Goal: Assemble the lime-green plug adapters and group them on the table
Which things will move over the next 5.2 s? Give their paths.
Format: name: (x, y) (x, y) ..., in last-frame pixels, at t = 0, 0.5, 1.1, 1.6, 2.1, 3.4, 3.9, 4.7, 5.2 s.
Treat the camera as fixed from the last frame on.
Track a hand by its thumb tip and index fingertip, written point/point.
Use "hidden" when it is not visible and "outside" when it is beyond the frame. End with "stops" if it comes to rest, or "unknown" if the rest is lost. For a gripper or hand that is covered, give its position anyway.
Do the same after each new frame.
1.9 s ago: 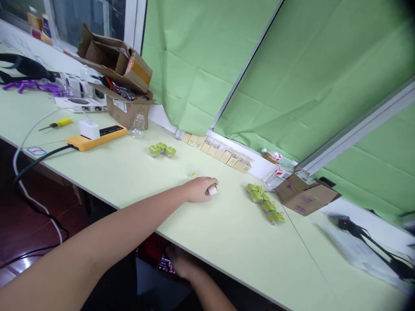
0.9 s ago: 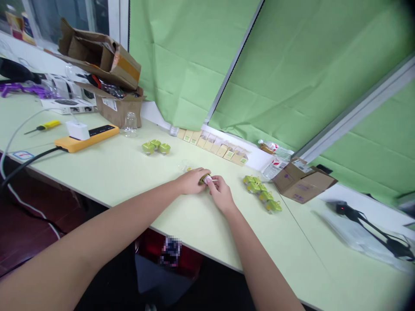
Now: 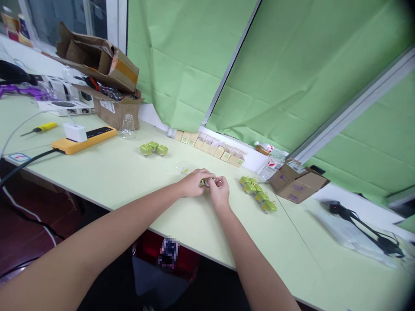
lime-green adapter housing: (206, 182) (204, 182) (202, 177) (202, 178) (204, 178) (207, 172) stops
white plug insert: (211, 181) (210, 182) (162, 272) (172, 273) (184, 275) (213, 178) stops
left hand: (204, 186)/(218, 179) (206, 187)/(218, 179) (204, 184)/(207, 175) (204, 186)/(207, 177) (205, 185)/(208, 176) (211, 179)/(210, 171) (210, 181)/(210, 172) (205, 176)/(211, 166) (208, 178)/(214, 169)
right hand: (209, 181)/(215, 182) (210, 181)/(212, 178) (170, 252)/(160, 266) unknown

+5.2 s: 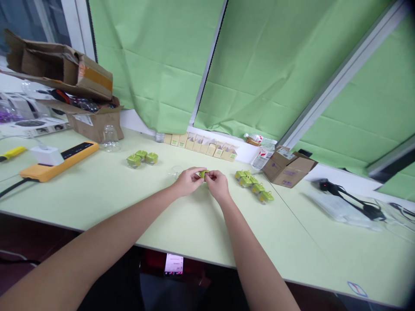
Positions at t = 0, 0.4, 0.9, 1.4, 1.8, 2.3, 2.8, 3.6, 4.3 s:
left hand: (203, 181)/(208, 170) (207, 175)/(208, 170) (208, 173)/(209, 170) (202, 168)/(203, 169) (199, 168)/(201, 167) (195, 168)/(200, 170) (199, 169)/(201, 173) stops

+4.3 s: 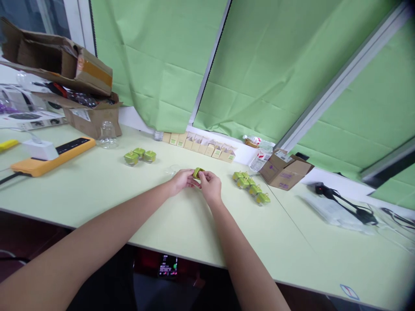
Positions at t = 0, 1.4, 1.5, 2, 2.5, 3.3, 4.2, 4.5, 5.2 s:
white plug insert: hidden hidden hidden hidden hidden (207, 178) (204, 171) (202, 171) (199, 171)
left hand: (197, 171)/(201, 175) (196, 174)/(197, 175) (196, 172)/(196, 174) (198, 172)/(197, 177) (200, 171)/(202, 173) (196, 168)/(194, 169) stops
right hand: (200, 172)/(198, 175) (199, 171)/(199, 171) (200, 171)/(200, 171) (200, 174)/(201, 173) (201, 172)/(203, 170) (204, 177)/(206, 176) (202, 172)/(206, 168) (199, 173)/(203, 170) (197, 176)/(200, 164)

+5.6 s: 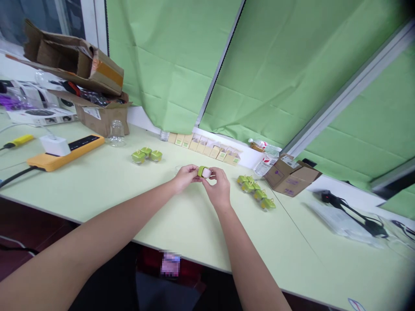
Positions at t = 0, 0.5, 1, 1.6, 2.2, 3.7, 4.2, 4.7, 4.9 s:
lime-green adapter housing: (202, 172) (200, 173) (203, 174) (204, 187) (210, 181) (200, 183) (238, 192) (249, 194) (251, 194)
white plug insert: (206, 173) (205, 173) (208, 176) (206, 191) hidden hidden hidden hidden hidden
clear plastic cover: (182, 172) (182, 172) (182, 172) (182, 172) (182, 172) (200, 188) (238, 196) (249, 197) (250, 197)
left hand: (203, 169)/(201, 172) (203, 169)/(200, 172) (205, 170)/(201, 173) (205, 180)/(205, 180) (188, 166)/(188, 157) (201, 183)/(202, 174) (198, 181)/(199, 175) stops
right hand: (204, 178)/(207, 170) (204, 178)/(204, 170) (204, 174)/(210, 167) (204, 181)/(206, 182) (211, 176)/(212, 178) (202, 180)/(201, 182) (243, 191)/(244, 189) (255, 191)/(253, 192) (256, 192)/(255, 192)

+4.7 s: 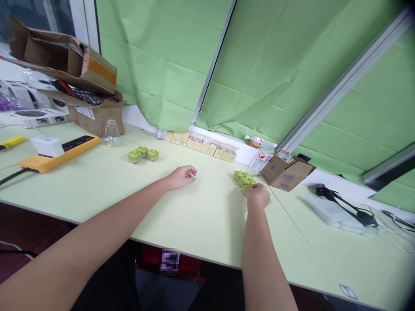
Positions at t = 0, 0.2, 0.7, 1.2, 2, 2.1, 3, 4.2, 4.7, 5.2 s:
lime-green adapter with white insert: (152, 154) (152, 154) (152, 154) (168, 164) (199, 185) (198, 183) (210, 176) (203, 182) stops
clear plastic cover: (152, 158) (152, 158) (152, 158) (167, 169) (198, 190) (197, 188) (182, 167) stops
left hand: (195, 179)/(196, 175) (195, 180)/(197, 175) (195, 179)/(196, 175) (169, 156)/(168, 148) (202, 180)/(208, 174) (202, 182)/(206, 170) (183, 172)/(183, 163) (201, 185)/(213, 177) (201, 186)/(213, 178) (199, 188)/(209, 180)
right hand: (251, 187)/(249, 187) (253, 187)/(251, 187) (262, 178)/(256, 180) (213, 181)/(213, 188) (202, 178)/(200, 177) (201, 179)/(200, 179) (212, 172)/(212, 172) (200, 181)/(199, 179) stops

